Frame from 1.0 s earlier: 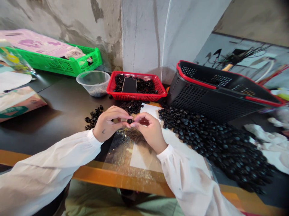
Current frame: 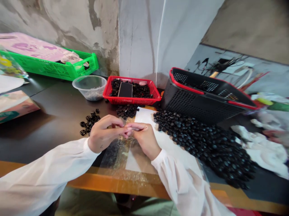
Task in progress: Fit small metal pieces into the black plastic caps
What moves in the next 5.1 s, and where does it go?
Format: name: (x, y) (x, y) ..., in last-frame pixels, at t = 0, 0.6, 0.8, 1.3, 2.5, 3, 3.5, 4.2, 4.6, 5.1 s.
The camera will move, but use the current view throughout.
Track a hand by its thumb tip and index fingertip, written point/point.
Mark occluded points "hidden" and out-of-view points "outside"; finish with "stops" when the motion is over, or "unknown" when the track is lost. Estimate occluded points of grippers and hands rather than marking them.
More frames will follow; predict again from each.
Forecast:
small black plastic insert: hidden hidden hidden hidden (134, 119) (132, 123) (131, 125) stops
left hand: (126, 131)/(130, 128) (126, 133)/(128, 128) (126, 131)/(128, 129) (126, 132)/(128, 130) (124, 126)/(127, 125) (126, 128)/(125, 128) (125, 124)/(126, 123) (128, 125)/(130, 122) stops
right hand: (124, 130)/(124, 129) (173, 112)/(172, 107) (150, 114)/(147, 109) (135, 116)/(135, 114) (133, 120)/(131, 120) (131, 125)/(130, 123) (129, 128)/(129, 123) (129, 126)/(130, 123) (127, 127)/(129, 124) (126, 129)/(128, 124)

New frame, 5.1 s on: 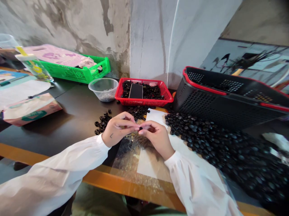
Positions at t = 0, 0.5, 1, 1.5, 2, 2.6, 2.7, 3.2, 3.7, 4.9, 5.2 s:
small black plastic insert: (140, 128) (144, 121) (142, 123) (139, 126) (138, 127) hidden hidden hidden hidden hidden hidden
left hand: (138, 128)/(140, 126) (116, 109)/(117, 105) (128, 118)/(128, 110) (137, 131)/(138, 124) (137, 130)/(136, 123) (137, 132)/(137, 126) (137, 132)/(136, 126) (137, 131)/(136, 125) (136, 131)/(139, 126) (138, 140)/(138, 132) (138, 135)/(139, 133)
right hand: (137, 132)/(139, 127) (143, 124)/(143, 119) (141, 125)/(143, 120) (138, 129)/(138, 126) (138, 130)/(138, 126) (138, 130)/(139, 127) (137, 130)/(139, 128) (137, 131)/(140, 128) (136, 134)/(140, 122) (171, 116)/(167, 113) (168, 117)/(166, 114)

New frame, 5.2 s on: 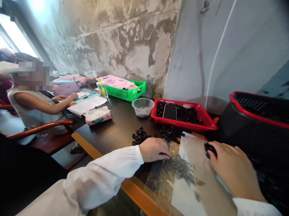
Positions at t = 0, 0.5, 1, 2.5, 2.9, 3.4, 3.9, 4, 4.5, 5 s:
small black plastic insert: hidden hidden (179, 145) (173, 147) (174, 149) (176, 149) (181, 146) (182, 145) (175, 150) (174, 151)
left hand: (172, 160)/(172, 157) (170, 158)/(172, 160) (168, 144)/(171, 142) (173, 148)/(166, 136) (173, 150)/(166, 138) (168, 142)/(166, 137) (146, 128)/(142, 127) (153, 130)/(150, 127) (173, 154)/(169, 145) (172, 155)/(170, 147)
right hand: (210, 149)/(207, 143) (183, 147)/(178, 142) (178, 147)/(177, 143) (175, 150)/(173, 144) (177, 152)/(172, 147) (176, 151)/(174, 147) (182, 148)/(181, 144) (182, 147)/(180, 142) (174, 153)/(175, 147) (173, 154)/(174, 149)

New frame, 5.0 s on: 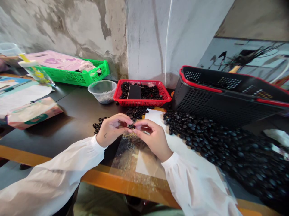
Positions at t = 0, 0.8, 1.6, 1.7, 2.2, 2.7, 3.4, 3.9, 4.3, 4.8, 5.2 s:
black plastic cap: (131, 127) (133, 127) (133, 126) (133, 127) (134, 125) (133, 125) (133, 128) (137, 127) (137, 129) hidden hidden
left hand: (133, 131)/(130, 125) (133, 128)/(133, 123) (133, 129)/(133, 123) (133, 129)/(133, 123) (133, 127)/(133, 122) (133, 127)/(132, 121) (133, 129)/(133, 123) (137, 134)/(135, 121) (136, 131)/(137, 131) (131, 139)/(134, 132) (131, 139)/(134, 137)
right hand: (133, 130)/(134, 125) (133, 129)/(136, 126) (133, 128)/(137, 129) (134, 128)/(138, 130) (134, 129)/(136, 126) (135, 129)/(134, 125) (134, 131)/(135, 118) (138, 130)/(133, 123) (142, 133)/(133, 127) (172, 116)/(169, 107) (150, 114)/(148, 110)

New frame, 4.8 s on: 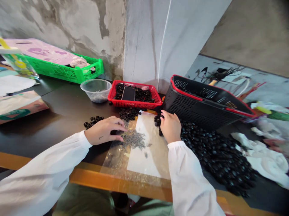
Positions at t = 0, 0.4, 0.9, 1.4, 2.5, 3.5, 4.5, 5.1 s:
small black plastic insert: (140, 113) (140, 113) (140, 113) (140, 125) (137, 128) (139, 126) stops
left hand: (123, 138)/(127, 132) (123, 138)/(126, 137) (122, 132)/(121, 133) (136, 124)/(137, 122) (136, 129)/(135, 123) (134, 124)/(134, 123) (136, 128)/(136, 127) (136, 128)/(138, 123)
right hand: (162, 118)/(160, 110) (143, 115)/(141, 111) (141, 115)/(139, 113) (140, 125)/(139, 123) (138, 130)/(136, 130) (136, 131)/(137, 126) (135, 131)/(136, 128) (137, 128)/(137, 123)

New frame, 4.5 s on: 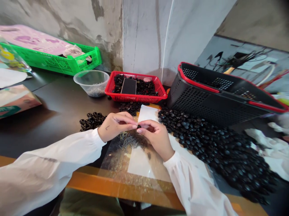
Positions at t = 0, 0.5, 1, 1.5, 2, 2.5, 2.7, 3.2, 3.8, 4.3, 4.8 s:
small black plastic insert: (139, 127) (139, 125) (142, 121) (140, 124) (138, 126) (138, 126) (138, 127) hidden hidden hidden hidden
black plastic cap: hidden hidden hidden (134, 125) (134, 125) (134, 126) (135, 127) (136, 128) (136, 130) (139, 130) (142, 129)
right hand: (136, 130)/(138, 126) (138, 127)/(138, 121) (142, 123)/(142, 120) (140, 127)/(139, 123) (138, 129)/(136, 125) (137, 129)/(136, 123) (137, 129)/(137, 126) (136, 131)/(139, 130) (134, 135)/(134, 121) (142, 133)/(136, 128) (141, 131)/(136, 127)

